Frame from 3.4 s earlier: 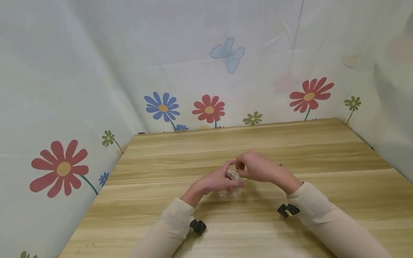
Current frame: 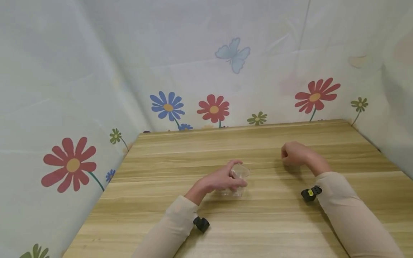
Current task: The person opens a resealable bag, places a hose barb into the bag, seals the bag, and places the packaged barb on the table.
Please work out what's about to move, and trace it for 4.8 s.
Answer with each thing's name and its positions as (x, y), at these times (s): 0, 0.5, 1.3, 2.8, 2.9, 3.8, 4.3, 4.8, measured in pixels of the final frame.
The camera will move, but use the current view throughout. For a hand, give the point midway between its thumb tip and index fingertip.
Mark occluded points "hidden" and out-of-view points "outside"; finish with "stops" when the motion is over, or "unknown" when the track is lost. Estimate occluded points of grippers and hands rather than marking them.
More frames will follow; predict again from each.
clear resealable plastic bag: (237, 182) (238, 181) (237, 184) (236, 184) (236, 185) (241, 170) (241, 171) (243, 173)
left hand: (239, 171) (239, 171) (240, 171) (239, 173) (238, 175) (225, 157) (223, 159) (230, 161)
right hand: (278, 159) (259, 159) (239, 169) (240, 180) (240, 183) unknown

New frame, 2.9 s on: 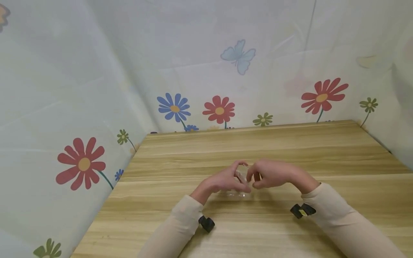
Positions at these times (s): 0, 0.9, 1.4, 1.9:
clear resealable plastic bag: (241, 186) (247, 170) (247, 171) (248, 173)
left hand: (243, 175) (231, 157) (229, 159) (236, 161)

